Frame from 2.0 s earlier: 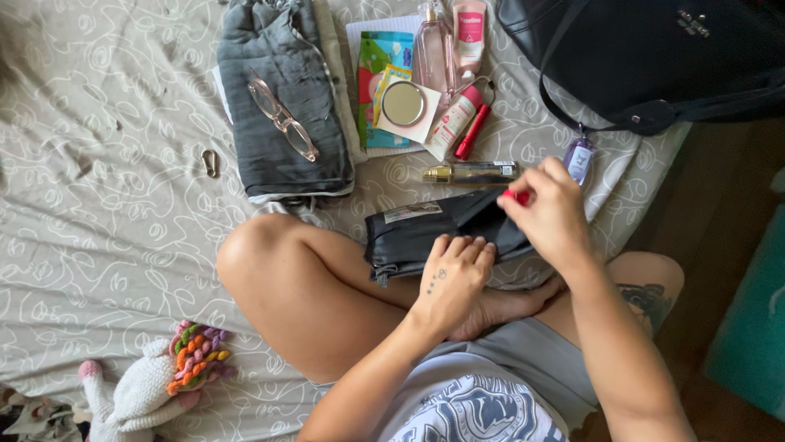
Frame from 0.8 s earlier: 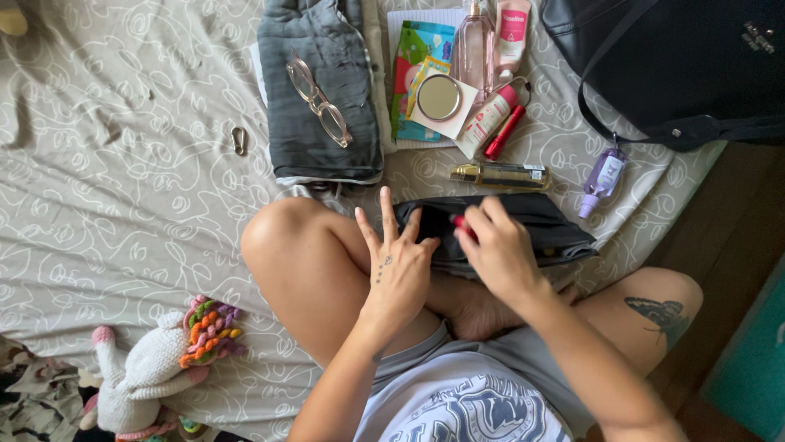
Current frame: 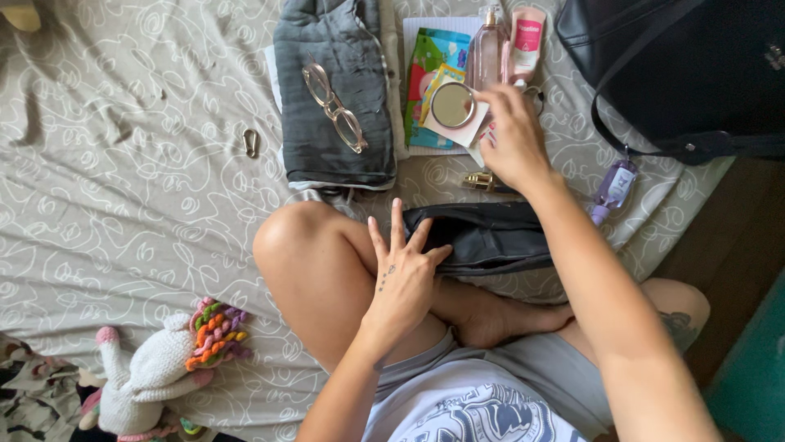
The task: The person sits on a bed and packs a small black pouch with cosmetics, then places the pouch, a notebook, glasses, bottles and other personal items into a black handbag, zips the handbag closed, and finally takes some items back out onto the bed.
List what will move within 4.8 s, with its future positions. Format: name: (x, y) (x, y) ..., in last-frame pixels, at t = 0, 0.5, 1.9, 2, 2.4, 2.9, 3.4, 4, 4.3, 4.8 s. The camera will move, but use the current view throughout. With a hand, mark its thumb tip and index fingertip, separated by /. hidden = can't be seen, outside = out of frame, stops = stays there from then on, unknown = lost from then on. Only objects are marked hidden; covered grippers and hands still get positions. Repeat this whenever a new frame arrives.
small black pouch: (488, 238) (490, 237) (515, 242) (523, 242) (500, 246) (514, 245) (513, 241) (502, 255) (506, 260) (490, 252)
round compact mirror: (451, 106) (452, 123) (448, 227) (447, 227) (454, 227) hidden hidden hidden hidden hidden
flat pink and white paper packet: (461, 125) (461, 125) (461, 125) (461, 125) (457, 125) (583, 216) (623, 239) (599, 241) (596, 241) (544, 240)
left hand: (429, 268)/(449, 247) (436, 279)/(445, 243) (430, 253)/(438, 217) (431, 255)/(437, 218) (435, 252)/(438, 220) (473, 251)/(480, 233) (513, 255)/(499, 242) (513, 289)/(510, 246) (513, 296)/(510, 256) (443, 239)/(440, 214)
right hand: (483, 139)/(477, 92) (465, 136)/(459, 128) (455, 228)/(451, 225) (450, 235)/(454, 227) (452, 162)/(458, 110) (592, 224)/(603, 216) (615, 259)/(638, 243) (597, 254)/(614, 247) (593, 253)/(614, 244) (540, 279)/(550, 235)

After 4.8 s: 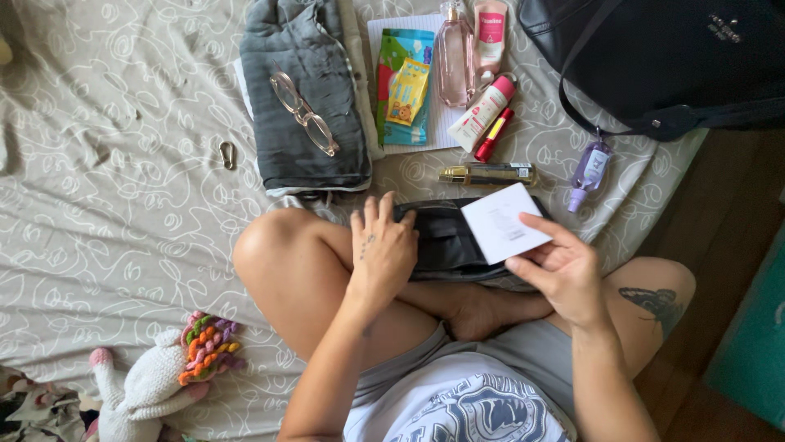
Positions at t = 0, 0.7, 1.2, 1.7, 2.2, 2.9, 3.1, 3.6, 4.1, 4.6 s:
small black pouch: (464, 241) (492, 221) (486, 191) (475, 195) (475, 193) (470, 206) (462, 215) (472, 214) (471, 218) (474, 210)
flat pink and white paper packet: (505, 222) (579, 210) (582, 254) (533, 166) (530, 181) hidden hidden hidden hidden hidden
small red flashlight: (494, 134) (494, 134) (494, 134) (494, 134) (494, 134) (494, 134) (494, 134) (494, 134) (500, 134) (547, 149)
left hand: (416, 232)/(412, 208) (465, 243)/(466, 233) (465, 174)/(469, 135) (471, 172)/(473, 149) (470, 166)/(473, 147) (445, 229)/(440, 214) (419, 246)/(430, 221) (436, 242)/(414, 219) (434, 249)/(413, 219) (422, 225)/(416, 221)
right hand: (514, 263)/(520, 219) (603, 225)/(603, 218) (608, 237)/(610, 256) (564, 159)/(558, 158) (565, 177)/(548, 181) (520, 237)/(520, 225) (511, 254)/(512, 240) (526, 146)/(528, 123) (508, 146)/(512, 130) (552, 157)/(560, 145)

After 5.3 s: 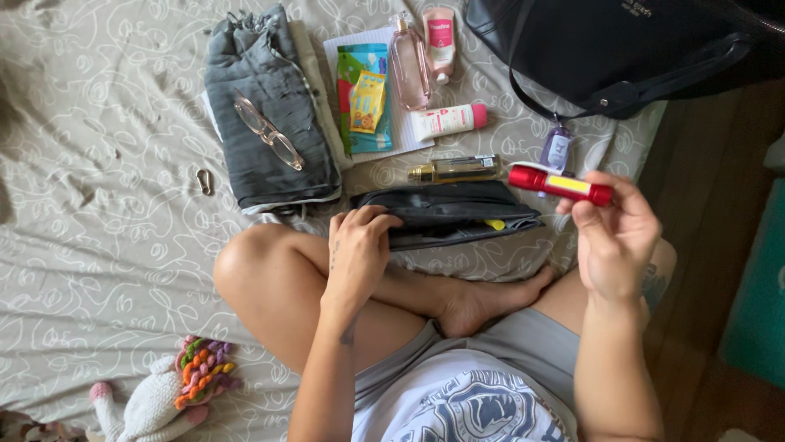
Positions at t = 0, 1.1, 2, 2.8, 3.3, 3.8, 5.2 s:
small black pouch: (444, 215) (434, 237) (448, 232) (444, 217) (458, 206) (452, 188) (443, 204)
small red flashlight: (561, 185) (479, 237) (537, 248) (518, 177) (551, 185) (516, 251) (523, 216)
left hand: (383, 226)/(397, 222) (397, 276)/(401, 267) (470, 188)/(482, 179) (484, 189)/(483, 183) (400, 212)/(405, 207) (408, 177)/(401, 164) (481, 236)/(492, 226)
right hand: (580, 204)/(590, 177) (490, 254)/(508, 237) (543, 256)/(565, 256) (511, 172)/(522, 165) (566, 166)/(574, 162) (512, 235)/(501, 176) (516, 205)/(542, 206)

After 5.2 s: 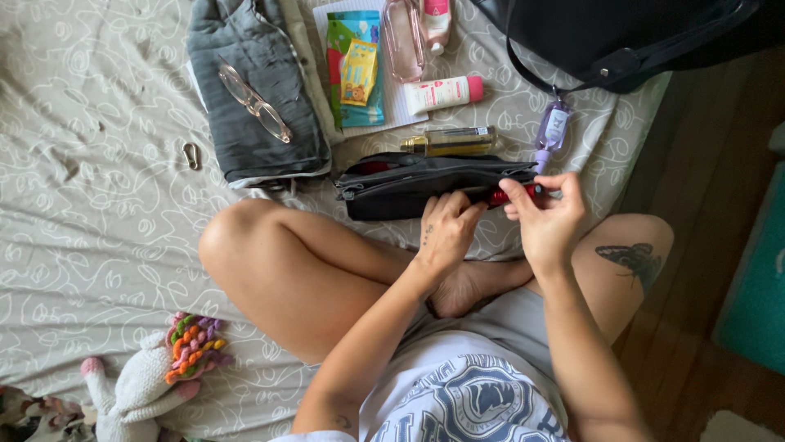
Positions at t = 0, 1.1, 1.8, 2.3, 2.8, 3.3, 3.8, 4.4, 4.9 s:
small black pouch: (435, 184) (438, 183) (441, 188) (443, 186) (444, 202) (441, 186) (433, 191) (429, 197) (427, 198)
small red flashlight: (515, 193) (499, 199) hidden hidden hidden hidden hidden hidden hidden
white tube with pink cap: (444, 93) (444, 93) (444, 93) (444, 93) (444, 93) (444, 93) (431, 94) (501, 124) (449, 182)
left hand: (475, 216)/(486, 205) (474, 225)/(489, 210) (420, 192)/(416, 186) (431, 201)/(427, 194) (401, 194)/(430, 159) (407, 188)/(423, 160) (401, 207)/(406, 192) (393, 236)/(392, 170) (394, 238)/(392, 165)
right hand: (510, 183)/(537, 184) (503, 192)/(511, 191) (538, 203)/(538, 186) (466, 217)/(457, 197) (455, 258)/(445, 244) (535, 209)/(549, 184) (456, 105)/(445, 69) (494, 153)/(503, 130) (457, 193)/(453, 181)

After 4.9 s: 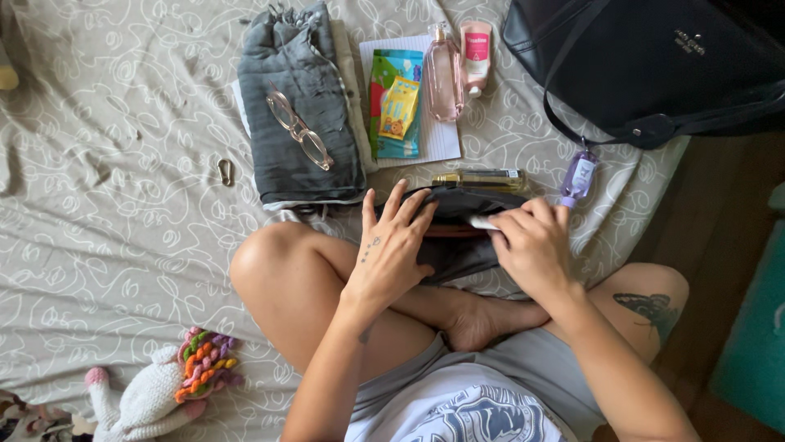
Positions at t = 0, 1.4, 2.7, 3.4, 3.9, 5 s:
small black pouch: (464, 236) (461, 231) (455, 223) (458, 230) (471, 225) (468, 227)
white tube with pink cap: (488, 223) (498, 241) stops
pink Vaseline tube: (476, 53) (478, 232) (494, 227) stops
pink glass perfume bottle: (443, 76) (443, 76) (467, 85) (536, 231) (448, 228) (452, 254)
left hand: (427, 271)/(432, 201) (428, 271)/(433, 200) (416, 265)/(422, 195) (408, 243)/(421, 197) (386, 239)/(414, 195) (414, 282)/(423, 273)
right hand: (492, 233)/(490, 221) (495, 244)/(494, 221) (452, 89)/(474, 62) (529, 243)/(564, 211) (444, 234)/(452, 210) (452, 269)/(467, 242)

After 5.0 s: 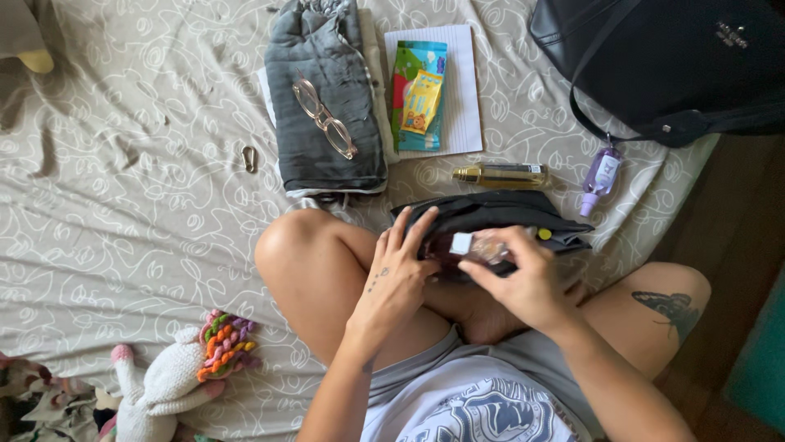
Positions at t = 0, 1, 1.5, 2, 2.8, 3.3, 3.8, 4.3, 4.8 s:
small black pouch: (485, 223) (492, 232) (491, 235) (493, 231) (490, 230) (491, 230) (487, 240) (487, 231) (489, 232)
slim gold spray bottle: (502, 174) (502, 174) (499, 180) (520, 146) (494, 233) (445, 224) (521, 115) (530, 140) (530, 140)
left hand: (428, 276)/(438, 268) (429, 275)/(427, 261) (430, 272)/(429, 258) (453, 256)/(433, 228) (445, 269)/(430, 210) (437, 263)/(430, 216) (446, 290)/(430, 221) (411, 274)/(402, 215) (462, 266)/(454, 229)
right hand: (467, 264)/(483, 238) (448, 255)/(444, 250) (517, 196)/(507, 148) (525, 176)/(528, 144) (475, 242)/(479, 209) (461, 237)/(455, 208) (504, 131)/(527, 111) (538, 192)/(560, 139) (452, 285)/(467, 244)

